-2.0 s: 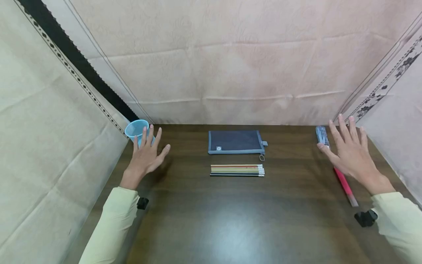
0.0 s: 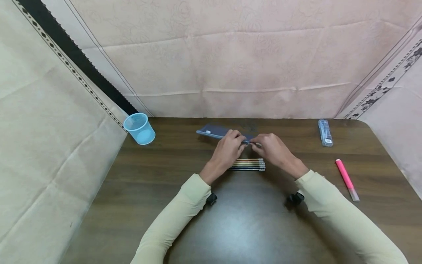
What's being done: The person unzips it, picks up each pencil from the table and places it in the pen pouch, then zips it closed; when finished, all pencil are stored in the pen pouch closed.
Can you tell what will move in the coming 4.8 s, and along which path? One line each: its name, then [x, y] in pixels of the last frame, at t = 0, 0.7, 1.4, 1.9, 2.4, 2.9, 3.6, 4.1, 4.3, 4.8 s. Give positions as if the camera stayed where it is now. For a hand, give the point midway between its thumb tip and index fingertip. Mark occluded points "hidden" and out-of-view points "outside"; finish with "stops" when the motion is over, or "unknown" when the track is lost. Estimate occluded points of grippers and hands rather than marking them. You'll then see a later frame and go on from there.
blue mesh zipper pen pouch: [223, 134] [217, 139] [238, 141] [240, 142] [236, 139] stops
left hand: [244, 143] [242, 144] [216, 141] [203, 144] [203, 148] [211, 142] [217, 143] [218, 134] stops
right hand: [249, 144] [248, 147] [264, 147] [271, 149] [265, 142] [261, 144] [258, 142] [242, 148] [237, 157] [237, 160]

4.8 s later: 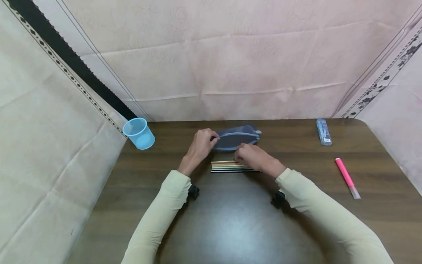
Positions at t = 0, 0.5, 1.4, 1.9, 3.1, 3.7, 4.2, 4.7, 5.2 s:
yellow pencil: [234, 161] [234, 157] [238, 158] [230, 141] hidden hidden hidden hidden hidden
red pencil: [235, 164] [235, 164] [235, 164] [235, 164] [235, 164] [235, 164] [236, 161] [236, 152] [242, 153]
right hand: [237, 162] [238, 159] [237, 155] [232, 137] [230, 147] [239, 163] [238, 162] [237, 152] [239, 152]

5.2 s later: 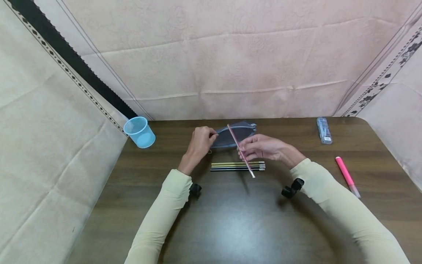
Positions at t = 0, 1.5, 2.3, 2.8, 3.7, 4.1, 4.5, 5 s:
red pencil: [241, 151] [226, 133] hidden hidden hidden hidden hidden hidden
yellow striped pencil: [237, 163] [237, 163] [237, 163] [234, 163] [243, 152] [232, 139] [228, 133] hidden
right hand: [238, 150] [226, 133] [237, 162] [238, 162] [239, 149] [233, 135] [227, 131] [228, 135]

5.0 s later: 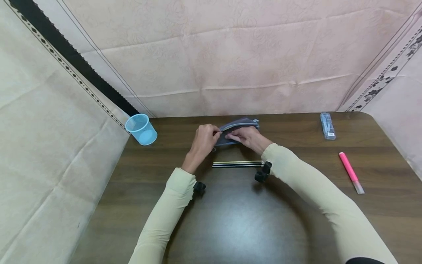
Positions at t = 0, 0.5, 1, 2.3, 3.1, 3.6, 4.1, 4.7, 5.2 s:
yellow striped pencil: [239, 162] [239, 162] [237, 162] [239, 150] [229, 134] [230, 130] [231, 128] hidden hidden
right hand: [230, 131] [233, 153] [240, 162] [235, 149] [233, 129] [230, 129] [230, 135] [238, 164] [239, 163]

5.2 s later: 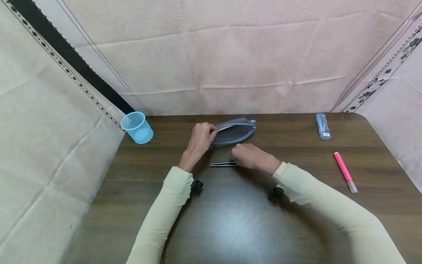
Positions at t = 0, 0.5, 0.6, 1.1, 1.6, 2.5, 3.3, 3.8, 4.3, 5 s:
dark blue pencil: [234, 163] [235, 157] [235, 155] [245, 152] [228, 137] hidden hidden hidden hidden hidden
black pencil: [235, 166] [235, 166] [235, 166] [235, 166] [235, 166] [235, 166] [234, 166] [235, 166] [239, 155] [229, 137]
right hand: [236, 162] [235, 159] [235, 156] [241, 150] [232, 130] [226, 133] [236, 168] [236, 167] [235, 156] [233, 132]

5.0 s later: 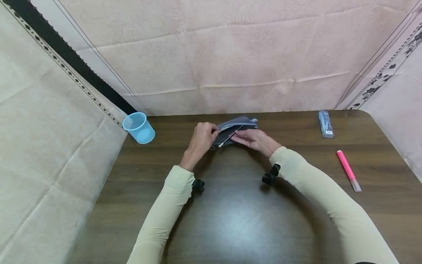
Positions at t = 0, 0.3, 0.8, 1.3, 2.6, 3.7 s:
left hand: [218, 130] [219, 131] [221, 136] [222, 142] [212, 147] [213, 148]
right hand: [234, 131] [230, 128] [228, 133] [234, 147] [216, 153] [230, 143]

